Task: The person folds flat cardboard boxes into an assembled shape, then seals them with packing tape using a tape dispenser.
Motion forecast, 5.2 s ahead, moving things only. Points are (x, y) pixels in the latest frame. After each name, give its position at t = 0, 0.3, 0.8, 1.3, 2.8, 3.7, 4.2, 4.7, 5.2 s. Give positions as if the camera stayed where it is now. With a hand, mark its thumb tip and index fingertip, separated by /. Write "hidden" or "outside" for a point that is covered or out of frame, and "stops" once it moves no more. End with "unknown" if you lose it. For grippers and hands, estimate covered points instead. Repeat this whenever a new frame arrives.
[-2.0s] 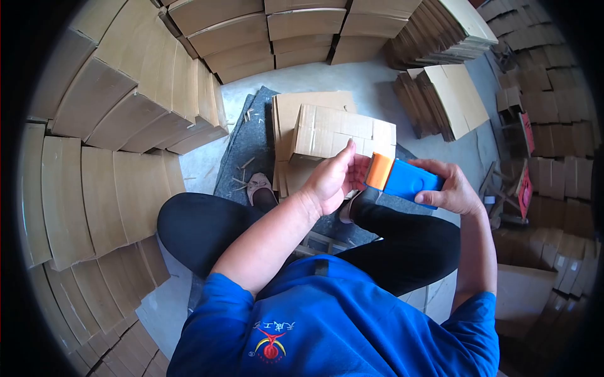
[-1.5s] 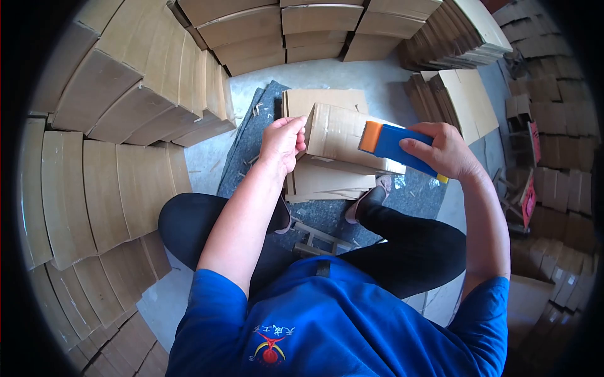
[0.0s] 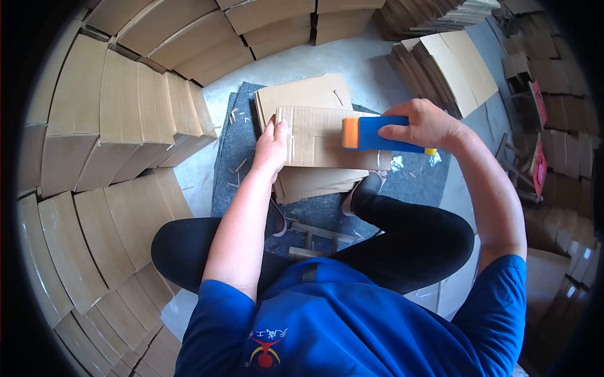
blue and orange tape dispenser: (385, 134) (425, 144) (415, 149) (413, 152) (415, 167) (413, 171) (433, 173) (403, 201) (407, 195)
brown cardboard box: (330, 138) (334, 139) (348, 139) (342, 140) (336, 138) (333, 140) (335, 141) (333, 140) (324, 147)
left hand: (283, 121)/(279, 116) (281, 120)/(279, 116) (305, 122)/(299, 99) (395, 165)/(397, 119) (368, 160)/(361, 131) (305, 171)/(269, 138) (262, 165)/(251, 142) (360, 186)/(361, 151) (347, 183)/(355, 153)
right hand: (378, 131)/(387, 120) (424, 141)/(427, 131) (423, 145)/(421, 137) (430, 148)/(424, 140) (399, 176)/(394, 142) (394, 189)/(394, 143) (438, 191)/(438, 164) (403, 181)/(406, 180) (377, 129)/(374, 123)

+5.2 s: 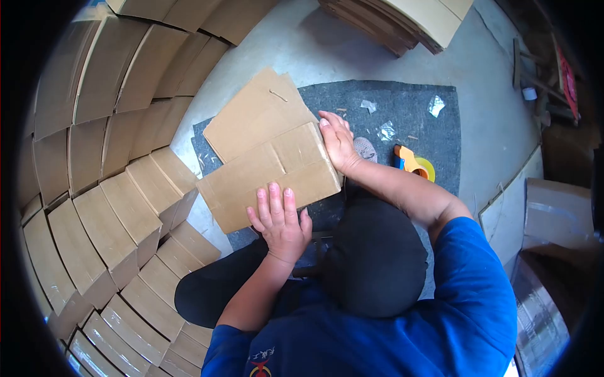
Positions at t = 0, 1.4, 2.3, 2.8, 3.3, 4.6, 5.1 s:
brown cardboard box: (270, 176) (281, 193) (250, 111) (265, 36) hidden hidden hidden
brown cardboard box: (257, 118) (257, 118) (257, 118) (257, 118) (257, 118) (280, 139) (259, 180)
left hand: (303, 213)/(286, 189) (310, 239)/(307, 224) (246, 108)/(231, 84) (216, 273)/(207, 256) (207, 303)/(193, 289) (264, 191)/(256, 189) (258, 251)/(234, 224)
right hand: (322, 124)/(322, 112) (273, 119)/(263, 102) (313, 138)/(312, 108) (340, 99)/(333, 102) unknown

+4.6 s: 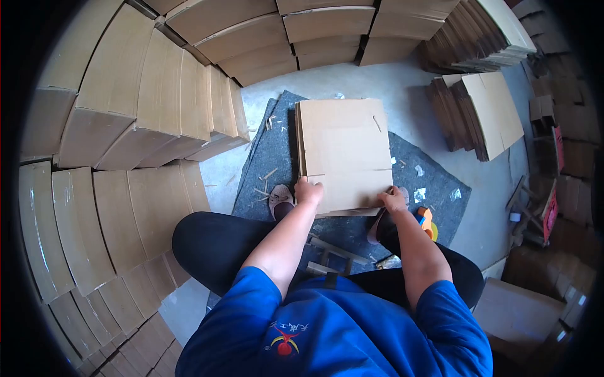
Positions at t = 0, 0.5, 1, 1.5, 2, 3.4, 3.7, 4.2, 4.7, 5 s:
brown cardboard box: (345, 154) (359, 170) (372, 177) (356, 167) (367, 169) (359, 174) (360, 173) (358, 163) (358, 164) (356, 170)
left hand: (318, 184)/(306, 178) (360, 216)/(345, 184) (382, 199)/(373, 191) (333, 143)/(325, 150) (388, 246)/(383, 231) (358, 193)/(369, 158) (371, 198)/(350, 161) (371, 200)/(365, 169) (370, 198)/(369, 170) (354, 200)/(367, 174)
right hand: (377, 193)/(389, 185) (381, 154)/(376, 163) (383, 182)/(385, 171) (399, 222)/(401, 208) (392, 210)/(404, 187) (390, 207)/(405, 180) (375, 204)/(394, 175) (372, 226)/(378, 181) (378, 235)/(377, 186) (377, 232)/(376, 186)

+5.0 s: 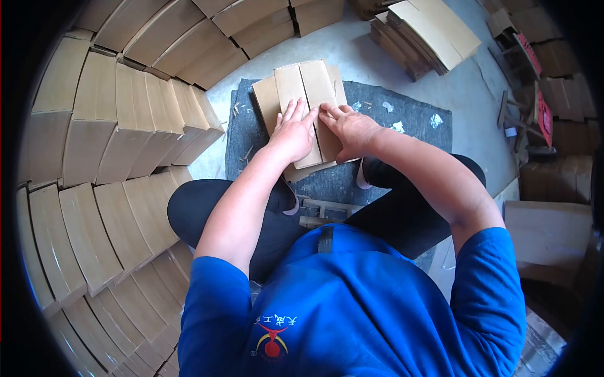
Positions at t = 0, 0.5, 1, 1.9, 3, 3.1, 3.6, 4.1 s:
blue and orange tape dispenser: (413, 147) (413, 147) (413, 147) (413, 147) (413, 147) (413, 147) (425, 133) (392, 4)
brown cardboard box: (311, 113) (312, 113) (311, 101) (310, 101) (313, 111) (312, 112) (310, 106) (297, 79)
left hand: (309, 133)/(314, 108) (297, 123)/(309, 109) (302, 91)/(304, 75) (300, 75)/(294, 65) (293, 69)/(290, 72) (293, 69)/(291, 71) (293, 68)/(292, 68) (356, 62)/(376, 47)
right hand: (342, 155)/(324, 112) (335, 119)/(324, 114) (319, 90)/(321, 58) (313, 78)/(314, 58) (411, 111)/(414, 112) (421, 146)/(425, 148) (407, 164)/(416, 164) (419, 114)/(419, 85)

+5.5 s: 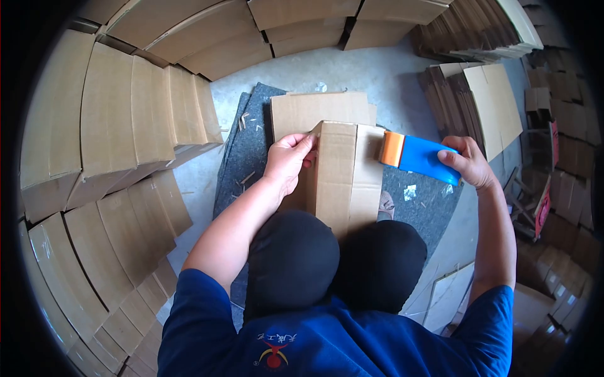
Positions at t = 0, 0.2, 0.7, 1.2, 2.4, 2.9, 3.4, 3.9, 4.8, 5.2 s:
blue and orange tape dispenser: (420, 157) (420, 153) (454, 152) (459, 142) (442, 150) (431, 180) outside outside (401, 317) (409, 311)
brown cardboard box: (347, 177) (348, 176) (352, 177) (345, 180) (334, 183) stops
left hand: (313, 135)/(315, 140) (312, 148)/(293, 138) (373, 124)/(376, 119) (388, 127)/(386, 131) (347, 71)/(351, 71) (287, 129)/(279, 119) (465, 279)/(466, 266) (365, 288)/(380, 287) (305, 213)/(308, 214) (305, 217)/(289, 202)
right hand: (439, 156)/(437, 157) (435, 156)/(435, 158) (437, 155)/(437, 162) (440, 155)/(438, 162) (389, 170)/(394, 134) (405, 179)/(414, 170) (497, 309)/(498, 265) (438, 310)/(437, 284) (409, 249)/(412, 238) (410, 246)/(413, 236)

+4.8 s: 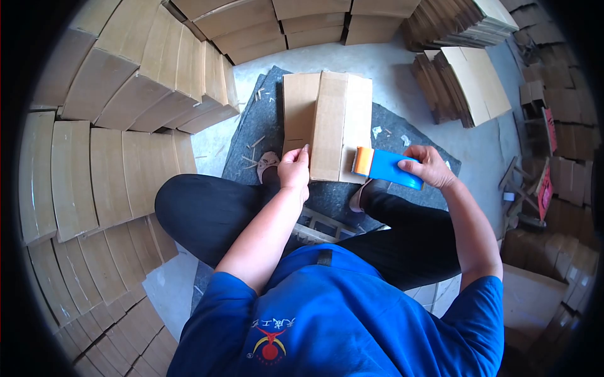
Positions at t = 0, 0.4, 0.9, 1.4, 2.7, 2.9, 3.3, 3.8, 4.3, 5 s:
blue and orange tape dispenser: (388, 167) (389, 165) (392, 165) (407, 169) (342, 200) (392, 191) (422, 165) (403, 160) (372, 169) (351, 121)
brown cardboard box: (341, 127) (341, 127) (360, 118) (356, 121) (348, 125) (350, 122) (346, 133) (336, 130) stops
left hand: (306, 145)/(308, 150) (305, 146)/(292, 134) (364, 184)/(350, 141) (367, 178)/(348, 139) (350, 88)/(341, 68) (325, 80)/(308, 73) (300, 117)/(288, 122) (333, 110)/(361, 130) (330, 142)/(339, 139) (274, 105)/(277, 99)
right hand: (398, 164)/(403, 165) (400, 163)/(404, 165) (402, 161)/(405, 164) (416, 166)/(418, 167) (339, 206)/(350, 193) (372, 188)/(386, 178) (411, 165)/(422, 160) (421, 168)/(419, 153) (390, 174)/(390, 160) (340, 109)/(364, 114)

